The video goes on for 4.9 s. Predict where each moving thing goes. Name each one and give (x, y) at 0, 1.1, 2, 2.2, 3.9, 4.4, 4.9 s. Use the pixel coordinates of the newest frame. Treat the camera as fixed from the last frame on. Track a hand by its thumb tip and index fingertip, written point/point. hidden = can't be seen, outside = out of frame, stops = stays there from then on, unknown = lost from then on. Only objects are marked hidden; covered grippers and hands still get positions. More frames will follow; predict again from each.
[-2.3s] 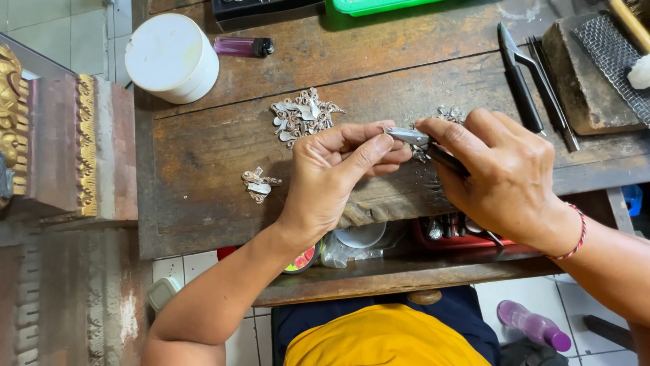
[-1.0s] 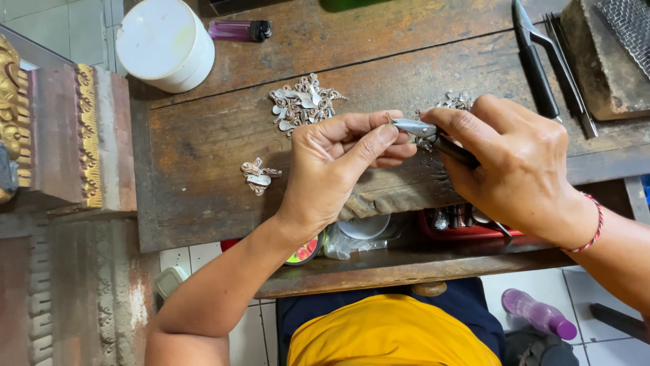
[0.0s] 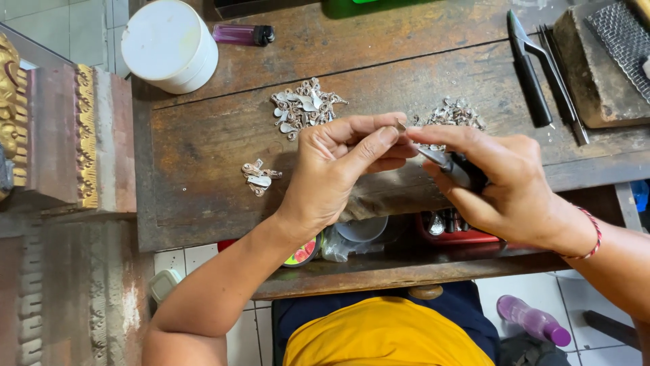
black-handled pliers: (452, 167) (444, 143) (484, 105) (477, 105) hidden (550, 69) (505, 129)
small silver jewelry piece: (400, 126) (391, 123) (244, 72) (293, 84) hidden hidden hidden
small silver jewelry piece: hidden hidden hidden hidden (266, 178) (345, 107) (426, 95)
left hand: (393, 138)/(403, 120) (392, 137)/(383, 120) (250, 82)/(244, 63) (286, 99)/(289, 78) (255, 187)/(262, 168) (356, 136)/(339, 110) (432, 125)/(423, 71)
right hand: (433, 167)/(421, 134) (433, 142)/(422, 122) (473, 102)/(464, 77) (472, 106)/(463, 77) unknown

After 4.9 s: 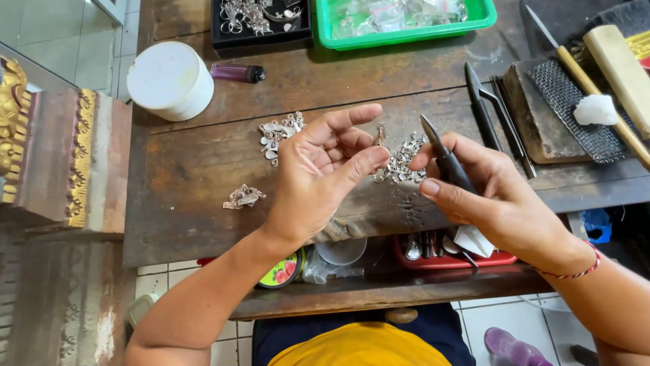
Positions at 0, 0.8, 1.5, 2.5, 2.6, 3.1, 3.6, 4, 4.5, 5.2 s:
black-handled pliers: (450, 165) (434, 189) (436, 191) (412, 238) (408, 241) (406, 249) (411, 261) (407, 259) (407, 248) (407, 250)
small silver jewelry piece: (381, 135) (393, 160) (392, 161) (385, 189) (382, 189) (384, 205) (390, 210) (392, 211) (389, 205) (391, 204)
left hand: (386, 159)/(379, 115) (386, 177)/(393, 147) (386, 174)/(395, 145) (377, 199)/(383, 182) (375, 198)/(381, 181) (378, 211)/(387, 196) (383, 214)/(391, 202) stops
right hand: (425, 188)/(422, 171) (414, 208)/(401, 193) (414, 211)/(407, 209) (396, 257)/(384, 252) (390, 254)/(380, 248) (387, 263)/(378, 256) (391, 267)/(384, 266) (388, 269)/(374, 260) (387, 262)/(373, 234) (384, 260)/(378, 256)

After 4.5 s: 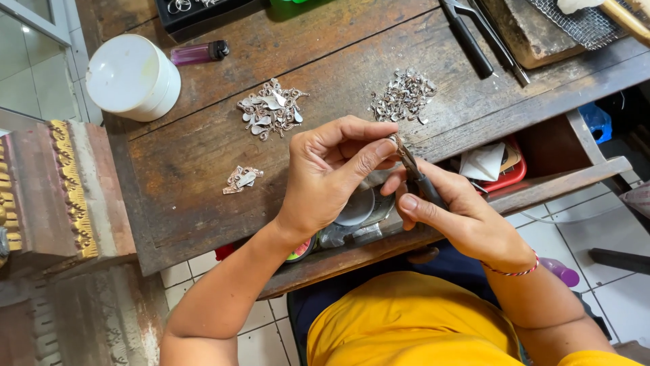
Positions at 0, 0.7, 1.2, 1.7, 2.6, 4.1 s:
black-handled pliers: (420, 183) (421, 184) (419, 181) (421, 182) (421, 181) (577, 162)
small silver jewelry piece: (394, 140) (396, 139) (397, 138) (398, 139) (400, 140) (377, 116)
left hand: (388, 148)/(393, 131) (390, 148)/(394, 133) (392, 149)/(395, 132) (392, 149)/(393, 133) (396, 152)/(398, 135) (374, 125)/(375, 109)
right hand: (404, 201)/(384, 178) (401, 199)/(394, 198) (399, 197)/(391, 196) (398, 194)/(393, 195) (397, 195)/(389, 192) (592, 144)/(603, 102)

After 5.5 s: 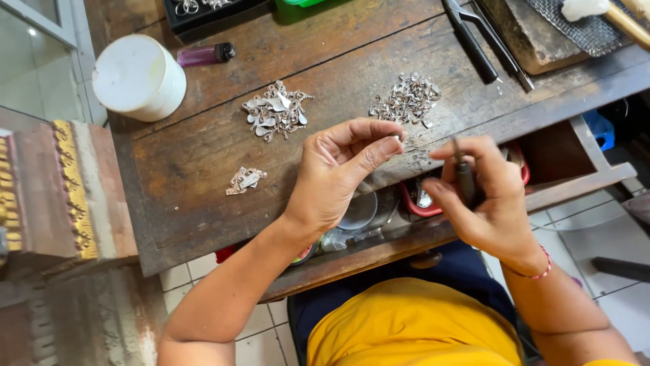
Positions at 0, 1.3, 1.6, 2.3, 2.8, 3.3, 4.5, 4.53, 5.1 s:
black-handled pliers: (464, 178) (440, 179) (436, 179) (441, 183) stops
small silver jewelry piece: (398, 139) (410, 155) (408, 155) (409, 153) (411, 154) stops
left hand: (398, 149)/(400, 132) (406, 165)/(417, 148) (404, 164)/(416, 145) (407, 164)/(412, 150) (407, 166)/(412, 150) (409, 165)/(411, 140) (411, 163)/(405, 134) (411, 162)/(400, 130) (411, 169)/(410, 147)
right hand: (433, 181)/(438, 158) (436, 171)/(421, 142) (433, 187)/(419, 153) (444, 181)/(423, 154) (443, 188)/(423, 158) (445, 191)/(427, 162) stops

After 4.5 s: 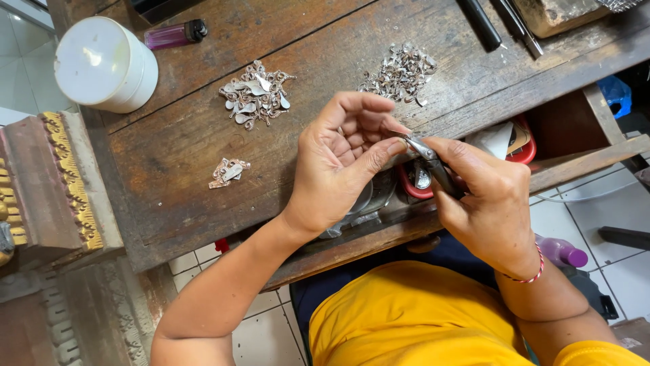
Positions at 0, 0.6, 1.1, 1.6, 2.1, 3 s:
black-handled pliers: (439, 169) (438, 170) (437, 172) (430, 171) (430, 176) (425, 164)
left hand: (403, 146)/(390, 110) (403, 153)/(402, 128) (401, 150)/(397, 122) (403, 150)/(385, 106) (401, 158)/(395, 130) (397, 140)/(401, 105)
right hand: (439, 174)/(419, 144) (444, 177)/(424, 143) (445, 184)/(419, 146) (402, 189)/(399, 177) (402, 195)/(397, 185) (402, 184)/(400, 177)

